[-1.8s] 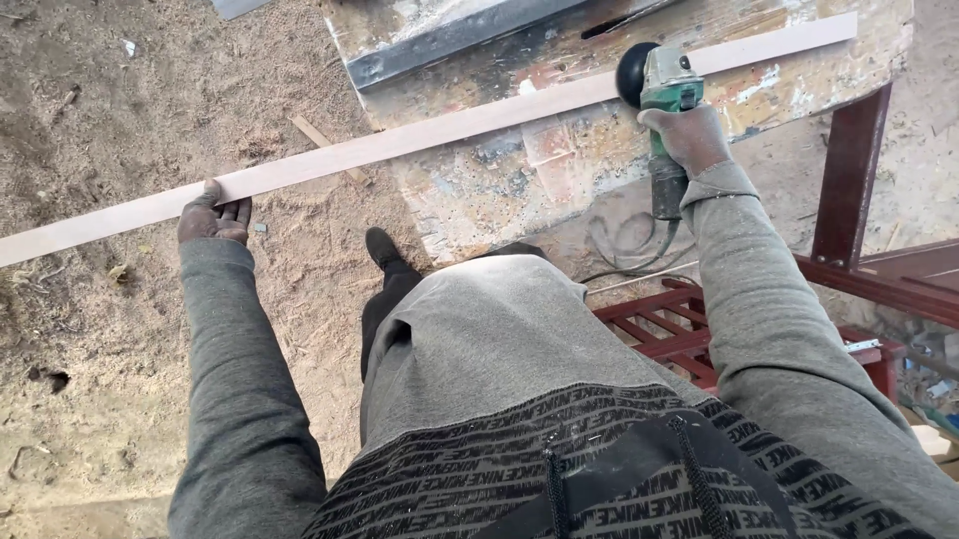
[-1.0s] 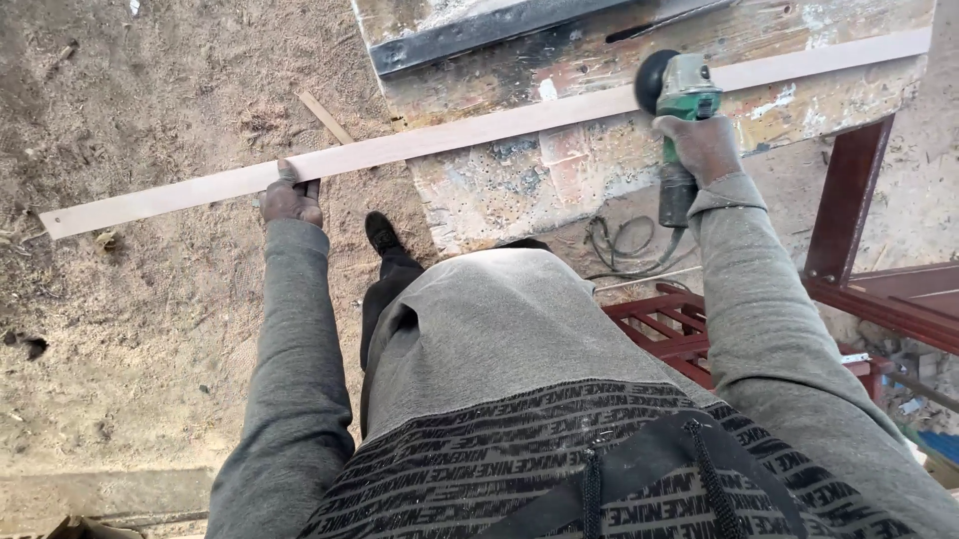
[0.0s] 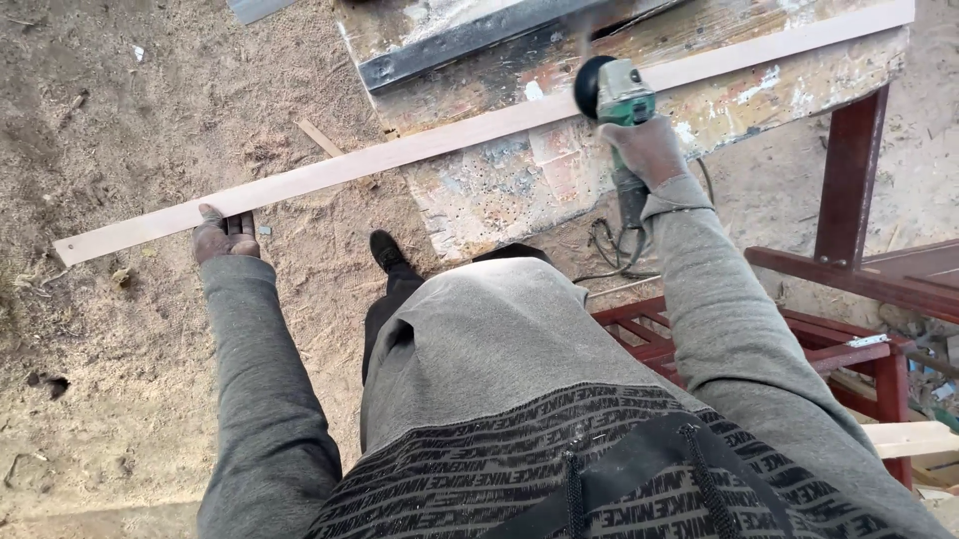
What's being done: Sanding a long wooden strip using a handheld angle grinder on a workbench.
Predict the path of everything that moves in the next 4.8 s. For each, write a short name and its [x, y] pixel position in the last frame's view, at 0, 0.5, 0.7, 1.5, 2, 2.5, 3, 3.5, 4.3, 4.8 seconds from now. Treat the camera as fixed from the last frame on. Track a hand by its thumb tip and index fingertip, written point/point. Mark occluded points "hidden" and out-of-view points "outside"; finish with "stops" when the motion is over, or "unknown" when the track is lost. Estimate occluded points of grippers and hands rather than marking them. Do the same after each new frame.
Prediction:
long pale wooden strip: [487, 127] [509, 114] [534, 105] [511, 124] [512, 130] [595, 106] [579, 116] [663, 102] [723, 95] [751, 89]
green angle grinder: [625, 117] [567, 124] [652, 111] [646, 119] [656, 123] [565, 132] [535, 151] [554, 144] [579, 156] [518, 175]
left hand: [202, 202]/[205, 205] [272, 183]/[273, 185] [220, 188]/[235, 193] [198, 204]/[189, 213] [212, 207]/[201, 214] [249, 194]/[250, 202] [197, 199]/[184, 205] [297, 180]/[288, 180] [363, 178]/[354, 172] [404, 170]/[399, 177]
right hand: [598, 141]/[605, 138] [588, 134]/[601, 133] [617, 132]/[634, 134] [606, 141]/[624, 140] [614, 145]/[637, 142] [545, 158]/[558, 154] [525, 178]/[539, 175] [534, 170]/[544, 164] [554, 181]/[574, 175] [498, 200]/[516, 192]

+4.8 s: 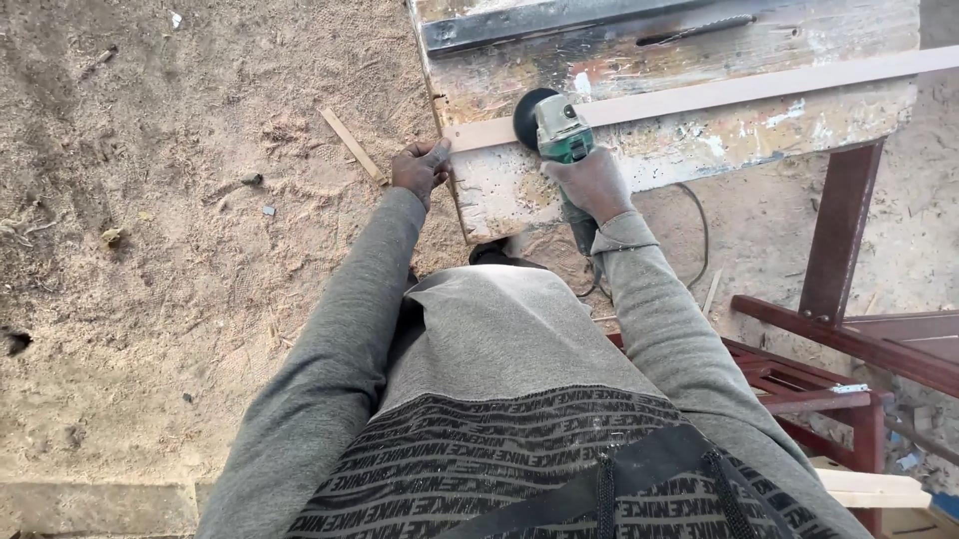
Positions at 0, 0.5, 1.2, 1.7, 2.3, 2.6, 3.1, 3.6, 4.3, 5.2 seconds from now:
long pale wooden strip: [809, 78] [793, 75] [787, 75] [787, 75] [787, 75] [787, 75] [792, 76] [803, 64] [811, 50] [827, 47]
green angle grinder: [566, 148] [551, 146] [512, 143] [520, 138] [506, 140] [529, 145] [615, 137] [618, 128] [670, 123] [605, 127]
left hand: [447, 137]/[439, 145] [448, 142]/[439, 147] [423, 171]/[420, 170] [382, 187]/[380, 177] [367, 202]/[362, 186] [379, 174]/[373, 162] [472, 136]/[466, 104] [453, 138]/[448, 113] [448, 131]/[441, 105] [437, 129]/[430, 103]
right hand: [544, 169]/[560, 167] [527, 171]/[544, 165] [490, 173]/[506, 161] [496, 170]/[510, 155] [484, 170]/[501, 155] [504, 174]/[519, 162] [586, 155]/[596, 159] [593, 150]/[606, 148] [632, 141]/[646, 142] [582, 143]/[595, 143]

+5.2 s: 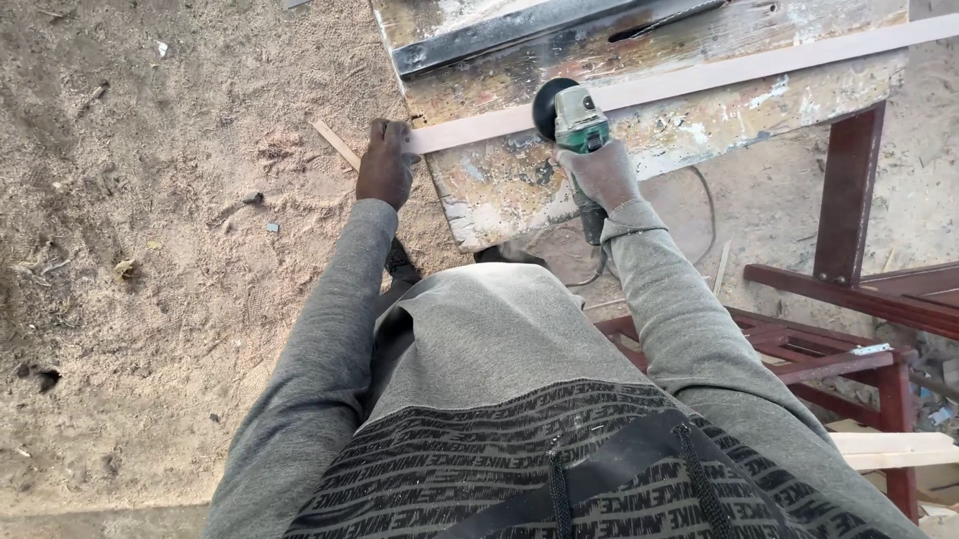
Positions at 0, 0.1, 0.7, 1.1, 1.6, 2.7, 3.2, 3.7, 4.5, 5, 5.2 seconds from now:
long pale wooden strip: [779, 61] [783, 59] [762, 77] [759, 82] [699, 111] [664, 101] [657, 99] [664, 101] [671, 94] [666, 102] [669, 89]
green angle grinder: [581, 138] [608, 133] [706, 160] [674, 158] [541, 154] [557, 155] [585, 146] [627, 144] [493, 168] [557, 152] [506, 159]
left hand: [416, 156]/[407, 133] [413, 159]/[404, 136] [368, 147]/[369, 148] [351, 166]/[351, 159] [330, 201]/[313, 176] [325, 177]/[314, 173] [325, 176]/[315, 173] [326, 175]/[315, 172] [315, 174]/[318, 169] [309, 176]/[311, 170] [300, 175]/[302, 176]
right hand: [559, 156]/[574, 153] [582, 154]/[597, 154] [672, 165]/[682, 166] [634, 169]/[647, 170] [522, 179]/[537, 168] [538, 180]/[548, 175] [551, 172]/[565, 168] [578, 167]/[596, 169] [474, 190]/[490, 180] [527, 178]/[542, 173] [496, 187]/[507, 182]

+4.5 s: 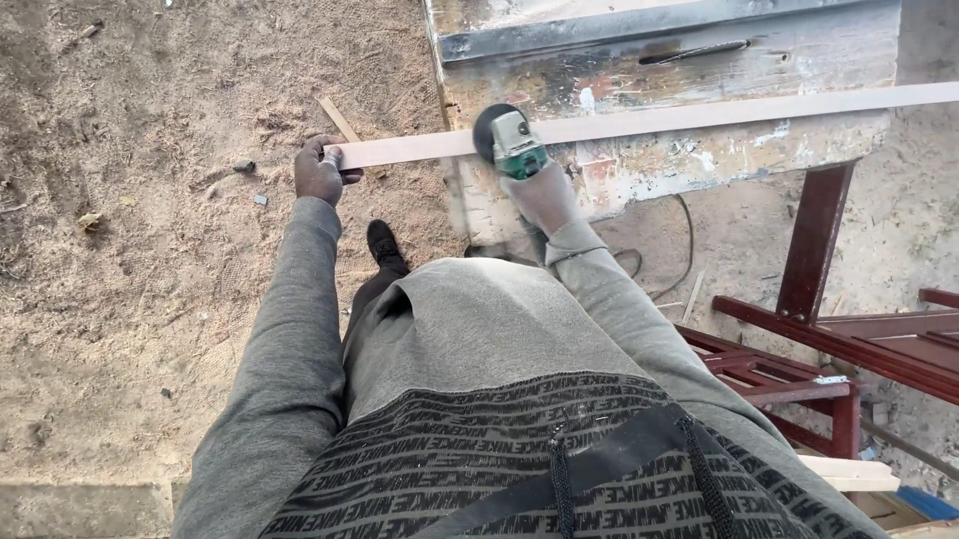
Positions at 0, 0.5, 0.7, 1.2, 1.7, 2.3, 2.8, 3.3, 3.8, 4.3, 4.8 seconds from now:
long pale wooden strip: [716, 112] [714, 115] [711, 106] [658, 109] [661, 111] [646, 116] [637, 119] [510, 143] [503, 127] [503, 120] [497, 121]
green angle grinder: [523, 162] [584, 156] [535, 155] [628, 143] [652, 144] [654, 143] [687, 148] [626, 156] [590, 140] [569, 134] [602, 134]
left hand: [335, 144]/[338, 139] [329, 144]/[331, 138] [320, 141]/[320, 144] [236, 171]/[241, 176] [235, 165]/[238, 174] [232, 163]/[239, 175] [284, 154]/[296, 170] [180, 222]/[193, 219] [186, 187]/[204, 181] [311, 157]/[320, 170] [326, 149]/[334, 169]
right hand: [502, 180]/[516, 174] [552, 177]/[565, 175] [522, 182]/[532, 179] [593, 163]/[603, 162] [615, 161]/[628, 163] [634, 152]/[654, 154] [642, 162]/[657, 162] [603, 178]/[611, 176] [575, 161]/[587, 161] [557, 162]/[569, 160] [608, 151]/[620, 148]

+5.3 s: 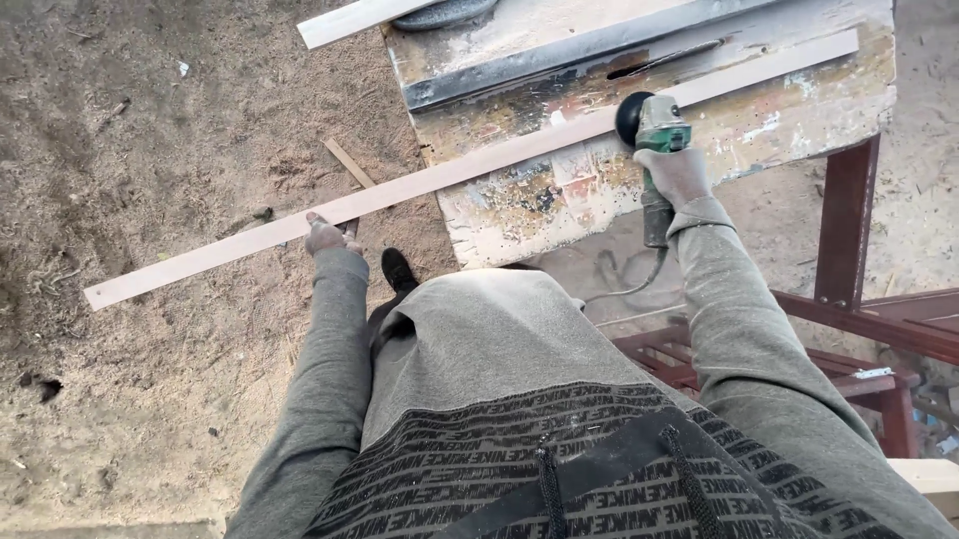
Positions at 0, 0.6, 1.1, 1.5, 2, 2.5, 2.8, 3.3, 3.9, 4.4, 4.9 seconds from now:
long pale wooden strip: [474, 165] [384, 190] [385, 188] [391, 172] [393, 164] [358, 174] [291, 198] [311, 178] [308, 189] stops
green angle grinder: [661, 144] [638, 155] [660, 155] [572, 164] [566, 142] [649, 136] [662, 146] [625, 162] [651, 156] [618, 161] [586, 162]
left hand: [304, 215]/[310, 230] [201, 228]/[219, 229] [199, 224]/[217, 227] [221, 202]/[240, 210] [340, 164]/[350, 179] [303, 173]/[308, 189] [228, 187]/[238, 199] [240, 175]/[254, 184] [252, 181]/[266, 189] [257, 180]/[271, 190] [199, 178]/[206, 182]
right hand: [622, 166]/[639, 165] [611, 176]/[621, 176] [628, 173]/[640, 175] [553, 188]/[566, 186] [555, 161]/[569, 160] [626, 153]/[634, 152] [631, 166]/[637, 168] [606, 183]/[620, 185] [628, 176]/[637, 178] [608, 177]/[618, 176] [579, 182]/[589, 183]

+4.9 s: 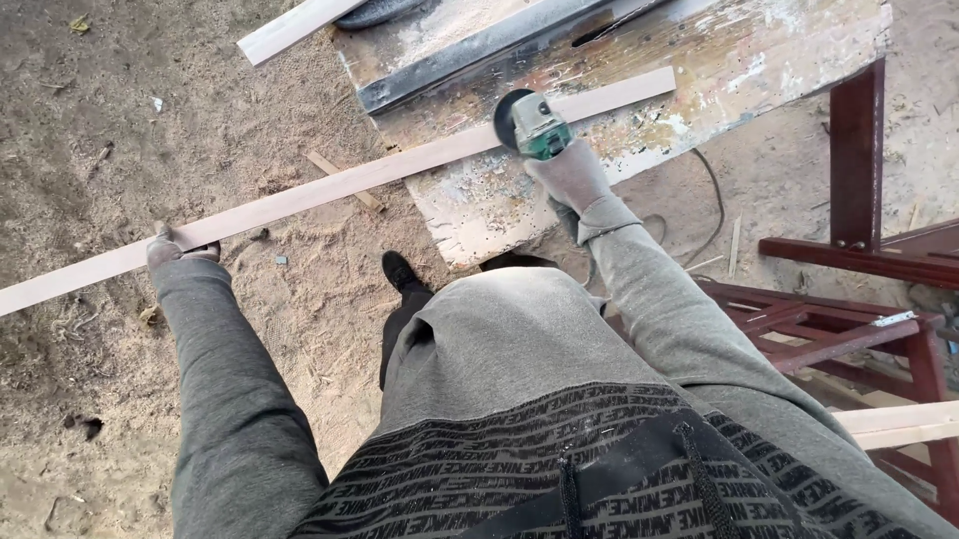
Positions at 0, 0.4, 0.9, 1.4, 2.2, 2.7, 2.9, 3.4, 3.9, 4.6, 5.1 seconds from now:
long pale wooden strip: [270, 210] [276, 214] [297, 228] [301, 238] [319, 253] [324, 234] [309, 247] [315, 251] [310, 246] [295, 245] [304, 238]
green angle grinder: [544, 142] [606, 130] [525, 185] [574, 169] [533, 188] [530, 167] [579, 155] [554, 179] [594, 151] [659, 129] [561, 160]
left hand: [163, 222]/[171, 224] [170, 227]/[174, 227] [172, 255]/[207, 253] [178, 270]/[201, 271] [205, 279]/[224, 264] [205, 269]/[232, 249] [201, 276]/[225, 253] [208, 287]/[234, 263] [193, 280]/[228, 261] [179, 277]/[218, 260] [182, 272]/[219, 255]
right hand: [539, 165]/[552, 163] [584, 154]/[591, 154] [504, 211]/[513, 190] [550, 186]/[560, 170] [511, 209]/[528, 200] [510, 190]/[529, 180] [554, 183]/[571, 177] [530, 197]/[552, 191] [607, 166]/[620, 164] [654, 148]/[662, 151] [552, 186]/[562, 183]

